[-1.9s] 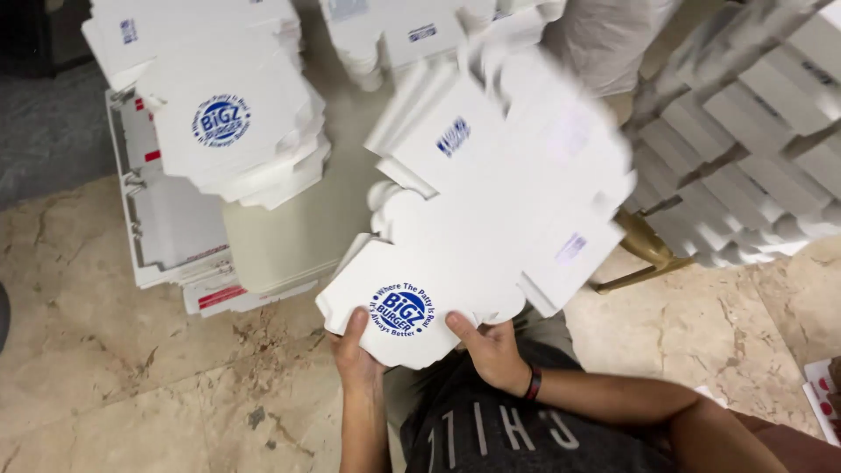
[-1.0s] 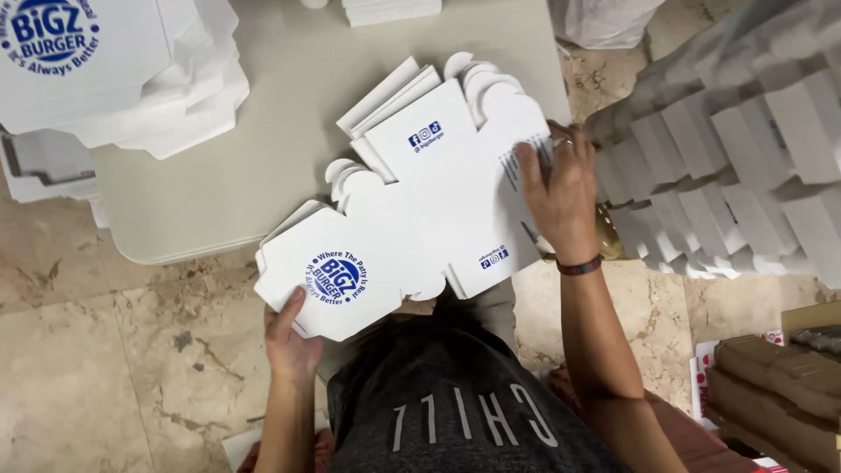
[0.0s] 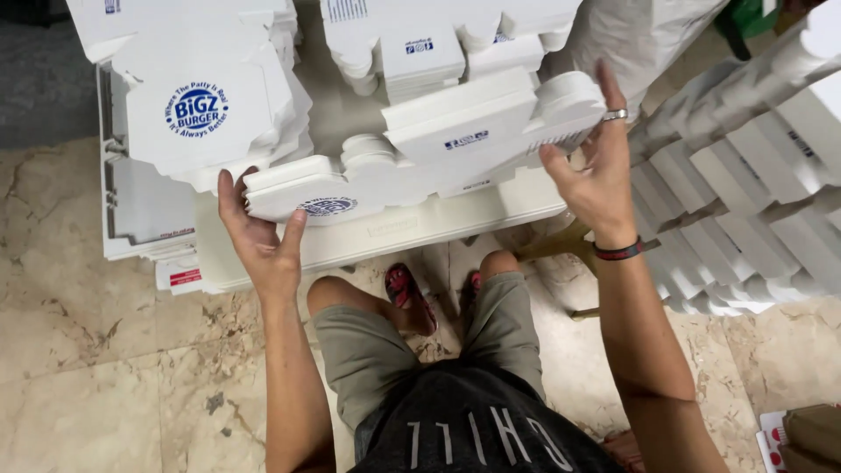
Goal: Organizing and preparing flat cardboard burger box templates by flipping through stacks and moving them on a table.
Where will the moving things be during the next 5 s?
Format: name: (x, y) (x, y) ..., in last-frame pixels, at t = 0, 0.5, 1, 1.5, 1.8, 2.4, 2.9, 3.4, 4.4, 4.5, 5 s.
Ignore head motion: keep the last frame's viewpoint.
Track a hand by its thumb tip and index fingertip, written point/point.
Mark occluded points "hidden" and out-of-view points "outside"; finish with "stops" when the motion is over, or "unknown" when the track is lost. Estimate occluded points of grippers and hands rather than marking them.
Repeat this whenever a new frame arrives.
stack of white burger box templates: (427, 151) (422, 139) (424, 151) (426, 138) (449, 264) (390, 329) (404, 349) (400, 376) (395, 370) (393, 375) (385, 388)
left hand: (301, 212)/(227, 175) (306, 214)/(237, 176) (309, 208)/(242, 176) (319, 212)/(296, 196) (297, 310)/(283, 257) (314, 329)/(318, 304) (308, 357)/(309, 348) (324, 293)/(349, 293) (307, 306)/(341, 317) (297, 316)/(336, 329) (277, 338)/(320, 355)
right hand: (549, 144)/(585, 97) (557, 124)/(603, 45) (557, 109)/(586, 30) (546, 107)/(589, 74) (565, 177)/(568, 102) (442, 229)/(427, 231) (372, 300)/(399, 267) (353, 334)/(372, 309) (451, 372)/(435, 343) (439, 376)/(426, 354) (424, 389)/(407, 374)

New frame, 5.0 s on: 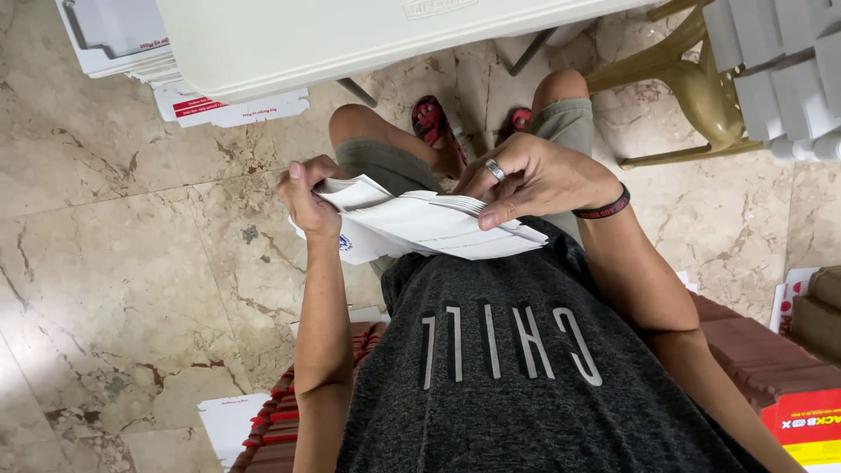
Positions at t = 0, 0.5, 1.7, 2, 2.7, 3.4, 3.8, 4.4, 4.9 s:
stack of white burger box templates: (423, 226) (436, 221) (432, 220) (430, 220) (429, 222) (430, 197) (422, 202) stops
left hand: (290, 164)/(344, 188) (289, 167)/(345, 191) (290, 169)/(344, 193) (293, 167)/(342, 192) (291, 171)/(342, 195) (296, 133)/(343, 167) (290, 145)/(336, 177) (294, 147)/(338, 175) (292, 153)/(335, 179)
right hand: (474, 229)/(452, 211) (480, 222)/(454, 204) (473, 219)/(449, 200) (470, 242)/(440, 201) (469, 226)/(442, 198) (449, 194)/(443, 167) (445, 203)/(432, 177) (443, 215)/(423, 178) (448, 210)/(426, 173)

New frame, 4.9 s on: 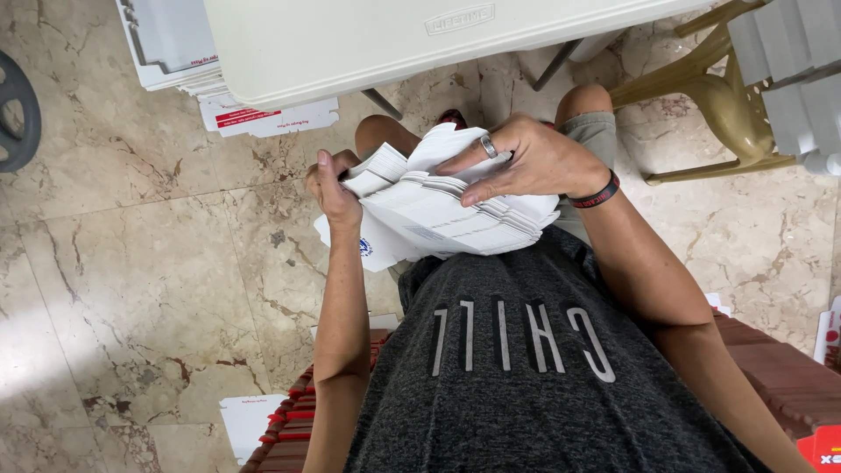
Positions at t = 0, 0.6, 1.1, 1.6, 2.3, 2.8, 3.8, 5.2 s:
left hand: (318, 155)/(357, 181) (323, 156)/(359, 163) (322, 155)/(359, 171) (323, 153)/(360, 179) (327, 157)/(358, 177) (333, 157)/(365, 164) (338, 155)/(369, 165) (341, 158)/(370, 169)
right hand: (459, 208)/(439, 173) (458, 198)/(444, 189) (460, 208)/(437, 172) (458, 215)/(433, 175) (468, 174)/(448, 172) (462, 214)/(443, 164) (457, 218)/(441, 174) (454, 222)/(435, 181)

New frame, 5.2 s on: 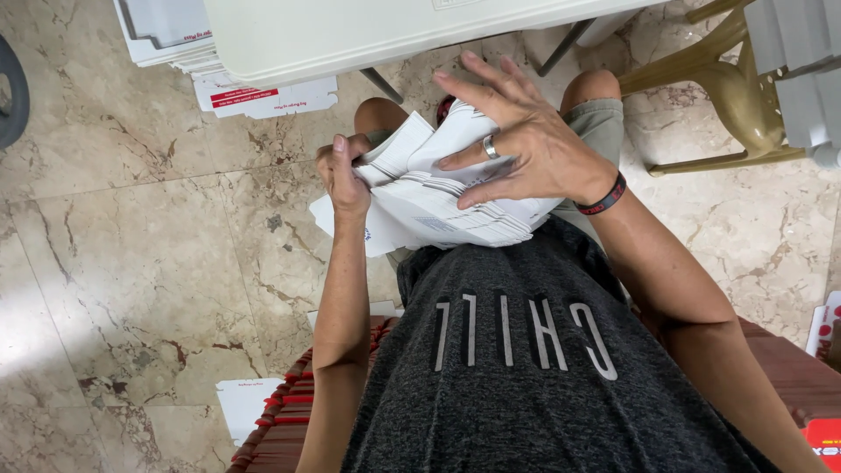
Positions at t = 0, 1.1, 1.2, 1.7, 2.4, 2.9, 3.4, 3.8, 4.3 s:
left hand: (342, 142)/(371, 154) (343, 140)/(377, 155) (343, 142)/(375, 152) (342, 140)/(380, 160) (345, 142)/(380, 158) (346, 141)/(380, 168) (350, 145)/(384, 161) (349, 144)/(382, 161) (351, 141)/(378, 170)
right hand: (459, 211)/(441, 168) (459, 210)/(442, 169) (460, 209)/(442, 169) (456, 180)/(435, 172) (458, 208)/(437, 172) (457, 182)/(433, 179) (452, 214)/(434, 177) (445, 182)/(436, 171) (446, 223)/(429, 172)

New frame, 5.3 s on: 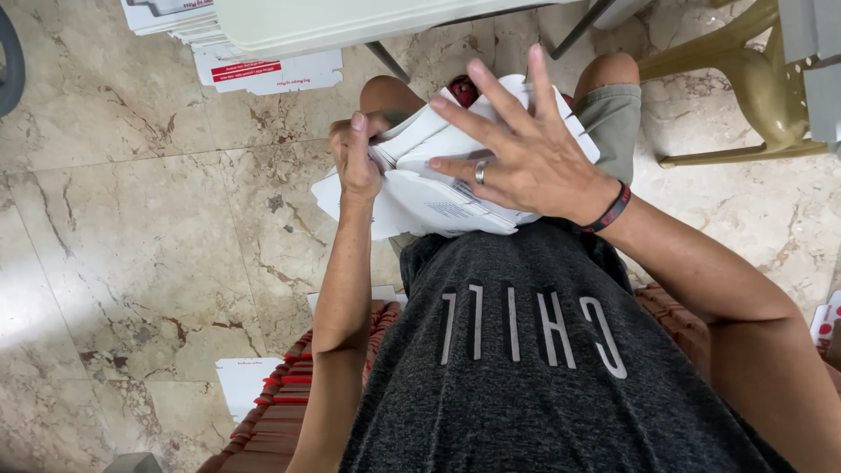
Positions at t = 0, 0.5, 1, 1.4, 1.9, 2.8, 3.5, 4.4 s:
stack of white burger box templates: (440, 177) (440, 170) (441, 171) (437, 172) (438, 173) (466, 176) (511, 169) (579, 138)
left hand: (361, 118)/(388, 152) (365, 119)/(394, 150) (366, 123)/(391, 156) (366, 118)/(387, 156) (370, 120)/(388, 157) (553, 98)/(523, 92) (409, 136)/(394, 132) (404, 161)/(381, 127)
right hand: (450, 174)/(420, 160) (451, 205)/(433, 158) (453, 192)/(432, 162) (447, 171)/(426, 162) (454, 211)/(427, 165) (544, 151)/(606, 105) (604, 147)/(616, 143) (743, 173)/(778, 144)

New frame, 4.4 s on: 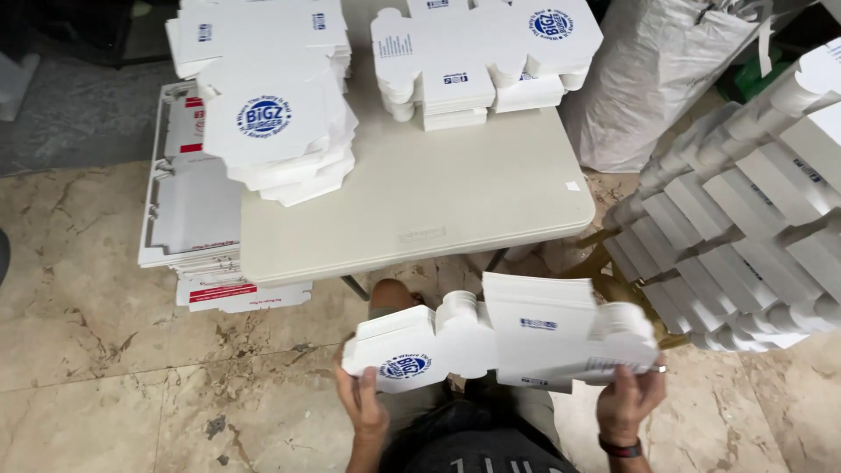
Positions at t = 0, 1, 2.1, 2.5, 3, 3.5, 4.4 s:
stack of white burger box templates: (499, 339) (485, 197) stops
stack of white burger box templates: (263, 63) (263, 63) (258, 57) (268, 125) (274, 149) (273, 134) (429, 154)
left hand: (369, 364)/(351, 338) (225, 134)/(196, 137) (278, 160)/(227, 142) (158, 236)/(197, 211) (203, 257)/(192, 242) (163, 226)/(135, 196) (309, 195)/(229, 175)
right hand: (622, 360)/(635, 339) (375, 115)/(392, 127) (289, 62)/(300, 61) (256, 193)/(273, 204) (337, 70)/(343, 32) (359, 64)/(359, 43) (565, 129)/(592, 61)

